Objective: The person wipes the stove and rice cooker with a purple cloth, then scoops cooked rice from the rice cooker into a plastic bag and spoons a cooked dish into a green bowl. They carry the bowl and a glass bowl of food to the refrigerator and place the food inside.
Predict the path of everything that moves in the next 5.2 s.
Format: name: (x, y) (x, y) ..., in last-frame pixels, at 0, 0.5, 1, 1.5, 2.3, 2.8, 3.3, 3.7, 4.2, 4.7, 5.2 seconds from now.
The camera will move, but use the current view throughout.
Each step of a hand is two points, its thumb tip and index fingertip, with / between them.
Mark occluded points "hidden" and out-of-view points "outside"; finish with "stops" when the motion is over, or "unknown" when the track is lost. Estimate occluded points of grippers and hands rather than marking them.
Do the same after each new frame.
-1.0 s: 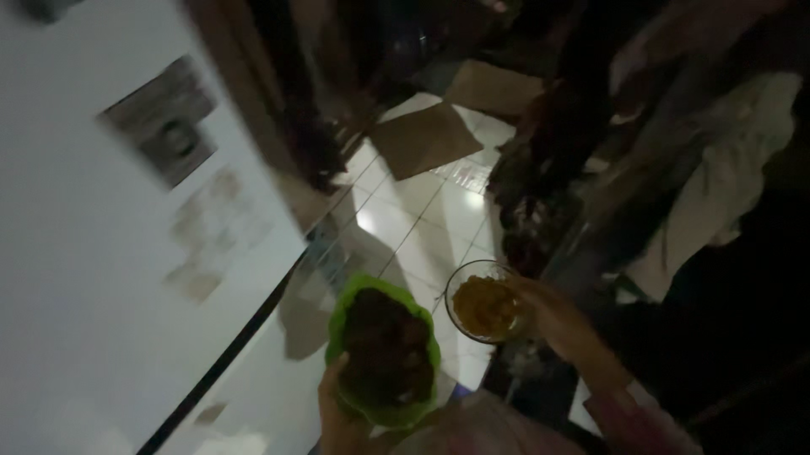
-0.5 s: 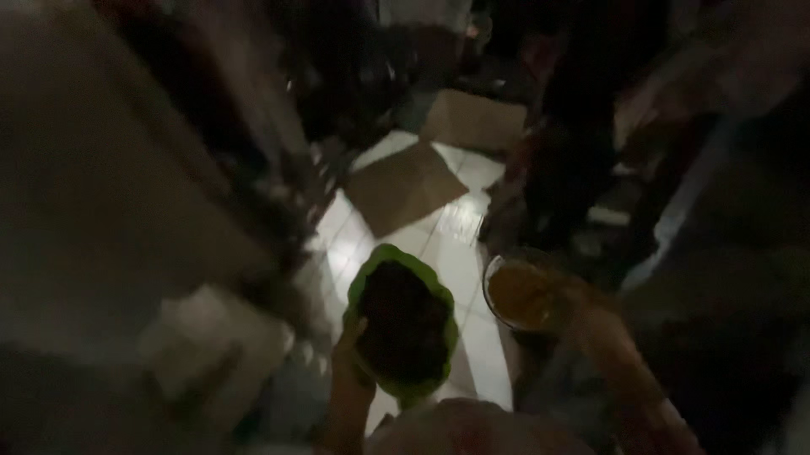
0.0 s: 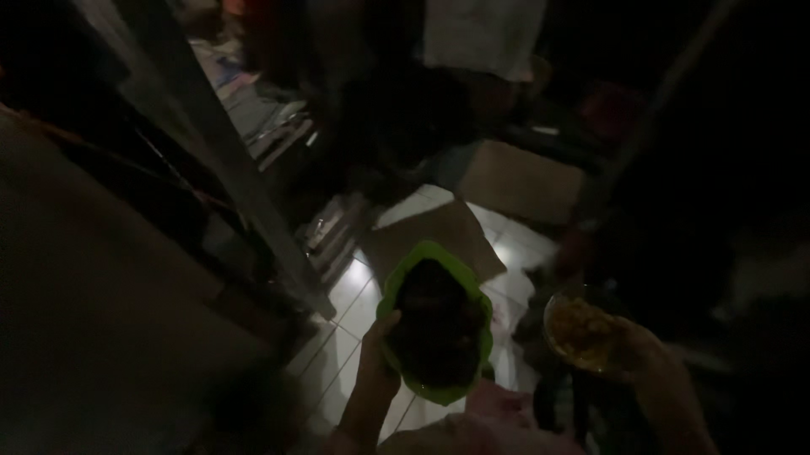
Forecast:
green scalloped bowl of dark meat stew: (434, 324) (373, 215) (291, 134) (227, 93) (148, 71) (52, 20) outside outside outside outside outside
small glass bowl of yellow food: (587, 330) (445, 163) (363, 97) (277, 47) (159, 5) outside outside outside outside outside outside
left hand: (393, 314)/(412, 298) (339, 216)/(352, 218) (263, 134)/(275, 137) (200, 97)/(209, 94) (123, 81)/(129, 81) (11, 26)/(35, 31) outside outside outside outside outside
right hand: (629, 328)/(613, 323) (472, 137)/(459, 145) (369, 73)/(370, 88) (275, 17)/(273, 33) outside outside outside outside outside outside outside

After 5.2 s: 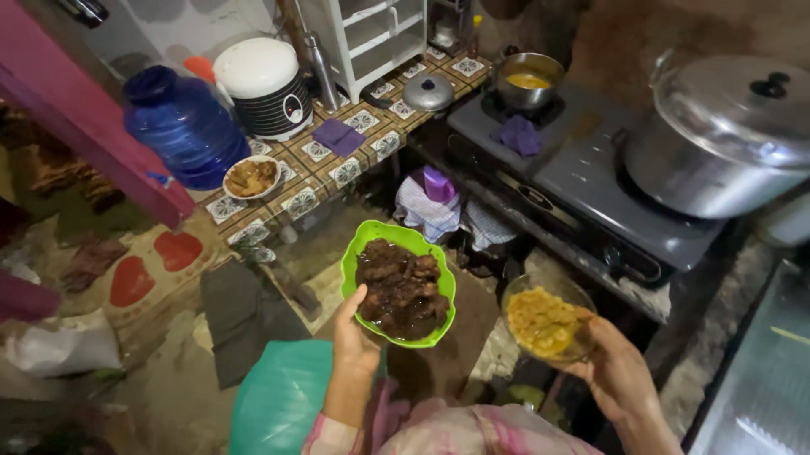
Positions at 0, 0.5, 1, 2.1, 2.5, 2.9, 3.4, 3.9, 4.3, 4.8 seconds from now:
green scalloped bowl of dark meat stew: (399, 284) (390, 211) (349, 173) (334, 136) (372, 121) (383, 81) (389, 87) (388, 109) (347, 150) (311, 152)
small glass bowl of yellow food: (548, 318) (490, 184) (434, 121) (374, 139) (373, 136) stops
left hand: (362, 289)/(375, 277) (366, 215)/(371, 213) (328, 179)/(329, 176) (312, 138)/(318, 141) (349, 119)/(361, 124) (347, 68)/(369, 69) (331, 140)/(334, 145) (361, 186)/(357, 171) (358, 168)/(353, 159) (356, 190)/(355, 187)
right hand: (593, 322)/(567, 314) (523, 177)/(508, 178) (455, 116)/(446, 119) (380, 121)/(381, 130) (393, 112)/(390, 110) (410, 92)/(405, 87) (410, 86)/(406, 79) (407, 105)/(399, 101) (365, 142)/(357, 137) (330, 146)/(325, 130)

